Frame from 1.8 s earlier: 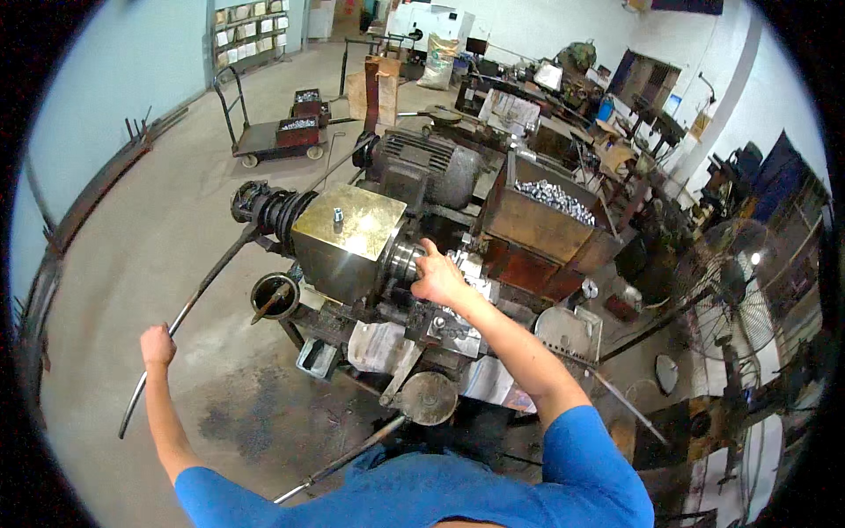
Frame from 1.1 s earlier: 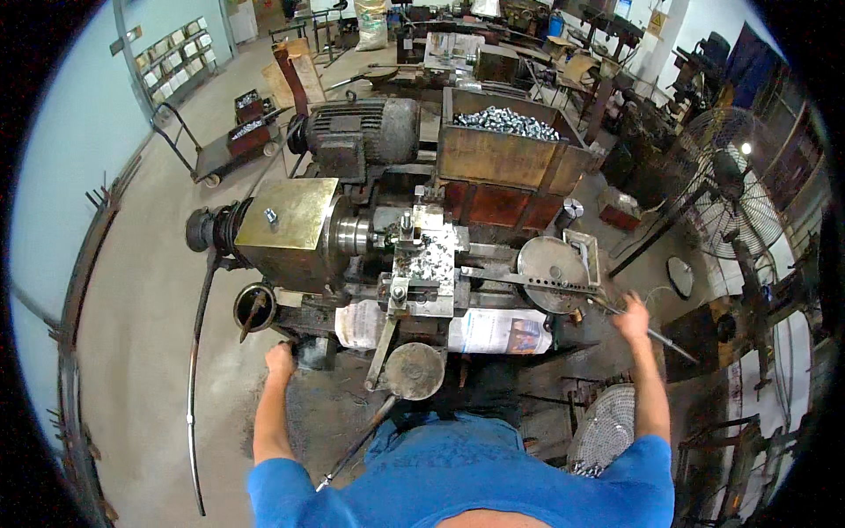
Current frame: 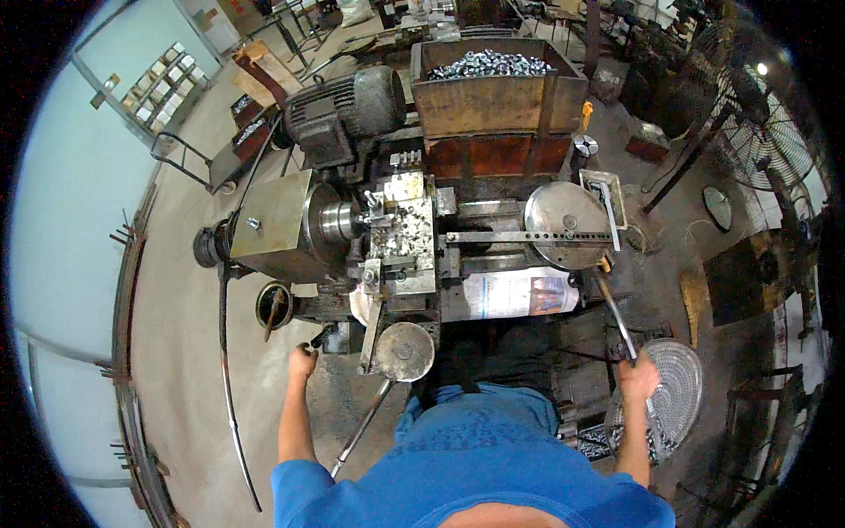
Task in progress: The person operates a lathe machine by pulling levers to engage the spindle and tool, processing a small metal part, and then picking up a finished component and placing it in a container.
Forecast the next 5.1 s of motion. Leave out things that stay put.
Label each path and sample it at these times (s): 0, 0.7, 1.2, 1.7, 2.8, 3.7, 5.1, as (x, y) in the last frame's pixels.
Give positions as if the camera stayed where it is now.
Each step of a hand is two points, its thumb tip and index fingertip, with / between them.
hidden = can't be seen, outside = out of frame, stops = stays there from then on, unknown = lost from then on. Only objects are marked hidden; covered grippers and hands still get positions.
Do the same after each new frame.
long curved clamping lever: (226, 385) (226, 385) (226, 385) (239, 368) hidden (243, 419) (256, 377)
straight steel feed lever: (631, 350) (676, 274) (683, 276) stops
small metal part: hidden hidden hidden hidden hidden (491, 325) (365, 206)
left hand: (315, 352)/(306, 344) (335, 340)/(325, 338) (219, 344)/(212, 344) (259, 369)/(256, 372) (253, 352)/(252, 357) (418, 313)/(435, 319) (263, 387)/(253, 386)
right hand: (627, 363)/(640, 357) (654, 282)/(672, 256) (372, 240)/(369, 228) (373, 230)/(377, 219) (639, 421)/(646, 423) (514, 347)/(497, 324) (363, 222)/(372, 209)

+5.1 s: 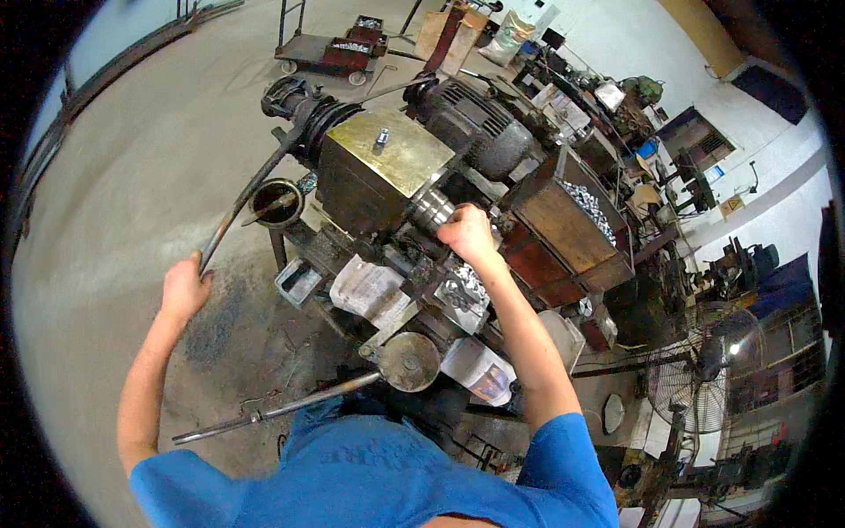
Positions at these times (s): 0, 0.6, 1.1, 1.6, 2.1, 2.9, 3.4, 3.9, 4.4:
long curved clamping lever: (206, 257) (162, 226) (162, 226) (162, 226) (162, 226) (162, 226) (184, 234) (212, 221) (224, 216)
straight steel feed lever: (583, 432) (583, 432) (583, 429) (520, 460) (532, 456) (583, 428) stops
short black switch handle: hidden hidden (269, 262) (273, 267) (272, 267) (288, 273) (317, 286) hidden hidden
small metal part: (453, 218) (454, 226) (454, 226) (454, 226) (454, 226) (454, 226) (434, 215) (587, 183) hidden
left hand: (202, 272)/(193, 262) (230, 239)/(222, 227) (270, 271)/(269, 260) (245, 331)/(241, 325) (267, 274)/(263, 259) (276, 283)/(269, 275) (204, 243)/(184, 236) (222, 239)/(215, 239) (238, 228)/(228, 227)
right hand: (444, 229)/(454, 225) (499, 286)/(504, 271) (569, 430)/(583, 420) (507, 469)/(521, 470) (525, 463)/(533, 463) (551, 345)/(566, 326) (427, 242)/(429, 234) (554, 210)/(568, 191) (485, 444)/(502, 437)

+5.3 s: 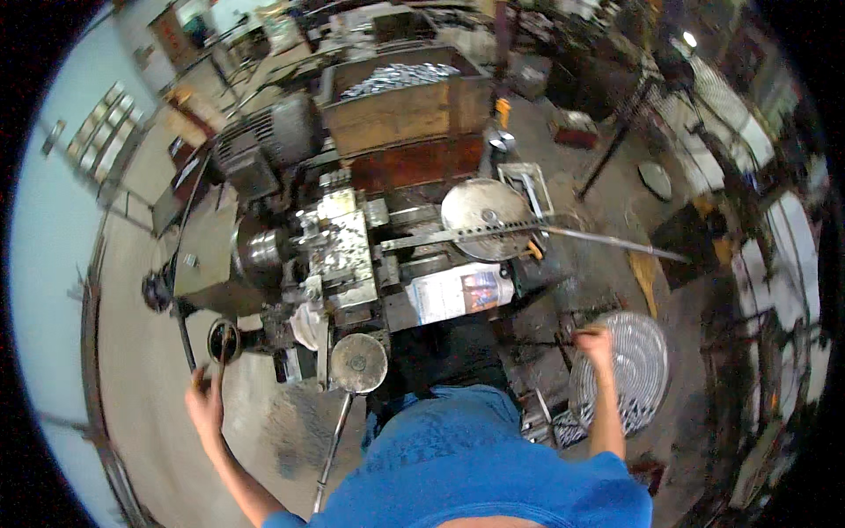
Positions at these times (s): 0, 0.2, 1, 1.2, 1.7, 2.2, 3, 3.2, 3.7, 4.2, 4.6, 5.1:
long curved clamping lever: (191, 364) (205, 416) (188, 381) (213, 415) (181, 410) (195, 416) (195, 416) (195, 416) (195, 416) (195, 416) (195, 416) (214, 405)
straight steel feed lever: (618, 243) (618, 243) (618, 243) (618, 243) (618, 243) (618, 243) (593, 333) (583, 338) (618, 286) (623, 252) stops
small metal part: (581, 334) (438, 298) (310, 221) (312, 223) (307, 228) (306, 235) (306, 235) (306, 235) (306, 235) (306, 235) (306, 235) (298, 237)
left hand: (219, 379)/(210, 373) (315, 309)/(325, 309) (199, 378)/(196, 370) (221, 422)/(213, 419) (182, 422)/(180, 419) (287, 370)/(281, 363) (298, 428)/(295, 424) (293, 408)/(290, 403) (274, 370)/(264, 361) (294, 369)/(283, 369) (209, 358)/(205, 357) (225, 406)/(221, 412)
right hand: (581, 341)/(581, 338) (453, 335)/(439, 314) (316, 253)/(313, 240) (312, 253)/(311, 238) (299, 249)/(296, 239) (492, 245)/(488, 228) (588, 348)/(601, 336) (577, 359)/(591, 348) (618, 292)/(628, 276) (574, 259)/(581, 235) (336, 254)/(326, 234) (307, 249)/(309, 240)

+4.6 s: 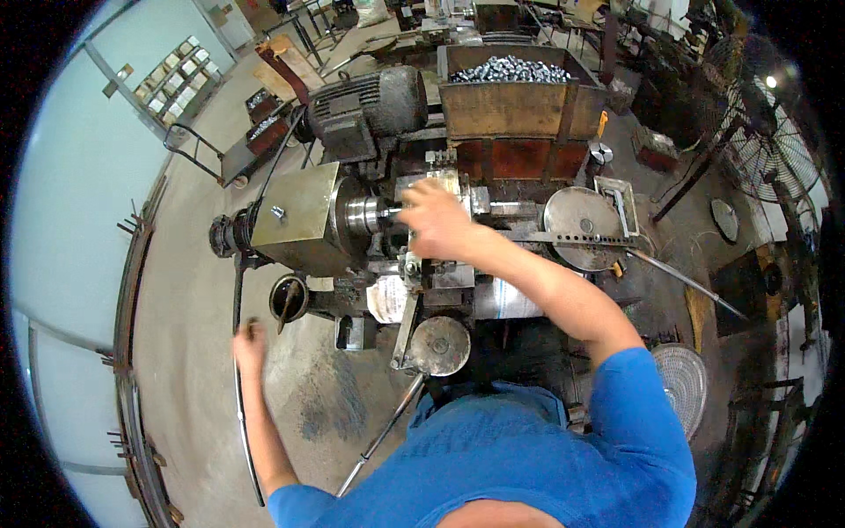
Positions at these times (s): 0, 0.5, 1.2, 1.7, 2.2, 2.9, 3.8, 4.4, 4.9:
long curved clamping lever: (238, 376) (261, 371) (250, 364) (244, 360) (261, 362) (269, 377) (220, 365) (236, 376) (236, 376)
straight steel feed lever: (689, 282) (689, 282) (689, 282) (689, 282) (689, 282) (689, 282) (689, 282) (691, 285) (652, 339)
small metal part: hidden hidden hidden hidden (553, 258) (402, 205) (398, 203) (392, 215) (392, 215)
left hand: (265, 324)/(260, 322) (273, 374)/(268, 379) (276, 353)/(274, 355) (257, 357)/(255, 358) (275, 365)/(263, 363) (282, 390)/(271, 391) (222, 373)/(218, 371) (330, 340)/(328, 335) (332, 401)/(328, 399)
right hand: (428, 240)/(419, 217) (396, 230)/(399, 222) (598, 356)/(612, 342) (652, 412)/(656, 421) (562, 290)/(558, 273) (402, 232)/(405, 220) (390, 223)/(389, 211) (661, 269)/(665, 252) (651, 355)/(663, 346)

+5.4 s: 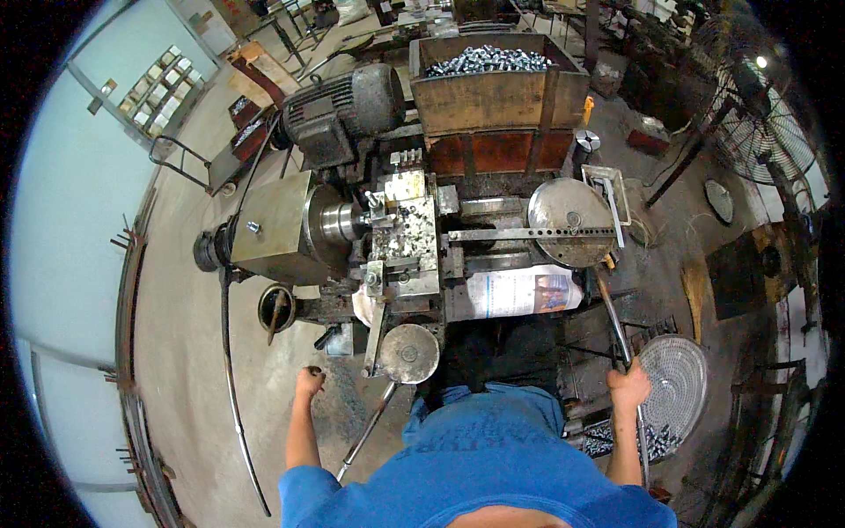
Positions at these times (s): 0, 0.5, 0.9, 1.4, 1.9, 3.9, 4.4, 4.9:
long curved clamping lever: (231, 389) (231, 389) (231, 389) (222, 394) (248, 388) (242, 396) (246, 349) (243, 353)
straight steel feed lever: (625, 354) (681, 266) stops
small metal part: (364, 218) (364, 218) (364, 218) (337, 225) (353, 218) (421, 320) hidden hidden
left hand: (323, 375)/(320, 370) (332, 339)/(324, 338) (335, 349)/(323, 344) (226, 379)/(222, 381) (267, 385)/(255, 391) (398, 319)/(413, 308) (272, 342)/(261, 322) (257, 337)/(254, 337)
right hand: (618, 370)/(634, 362) (664, 271)/(677, 253) (596, 259)/(605, 235) (360, 249)/(358, 234) (359, 238)/(363, 227) (431, 359)/(412, 335) (460, 236)/(450, 189) (634, 403)/(644, 403)

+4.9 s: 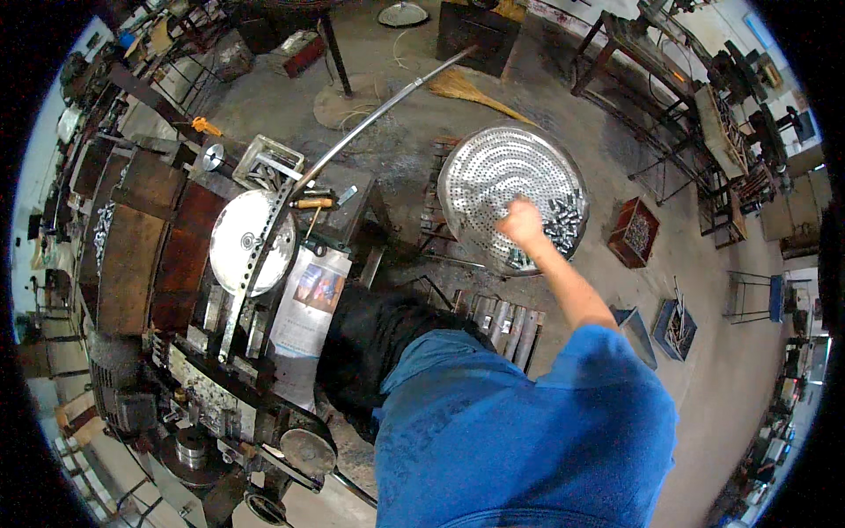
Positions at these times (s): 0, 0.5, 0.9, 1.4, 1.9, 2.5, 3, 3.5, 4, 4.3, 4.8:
straight steel feed lever: (385, 108) (385, 108) (385, 108) (385, 108) (385, 108) (385, 108) (379, 112) (423, 148) (434, 212) (431, 177) (375, 109)
short black switch handle: (296, 507) (296, 507) (296, 507) hidden hidden hidden (309, 472) (313, 473) (313, 473) (317, 480) (320, 470)
small metal part: hidden hidden (507, 178) (185, 437) (189, 432) (189, 441) stops
left hand: outside outside outside outside outside outside (317, 485)/(308, 482) (375, 499)/(370, 499) (346, 490)/(342, 490) (322, 489)/(313, 493) (318, 461)/(321, 468)
right hand: (499, 226)/(506, 214) (542, 203)/(550, 201) (513, 185)/(519, 182) (207, 430)/(197, 426) (205, 435)/(196, 422) (201, 438)/(190, 434) (309, 208)/(294, 194) (427, 168)/(423, 149) (436, 247)/(441, 223) (431, 192)/(428, 171) (346, 161)/(334, 132)

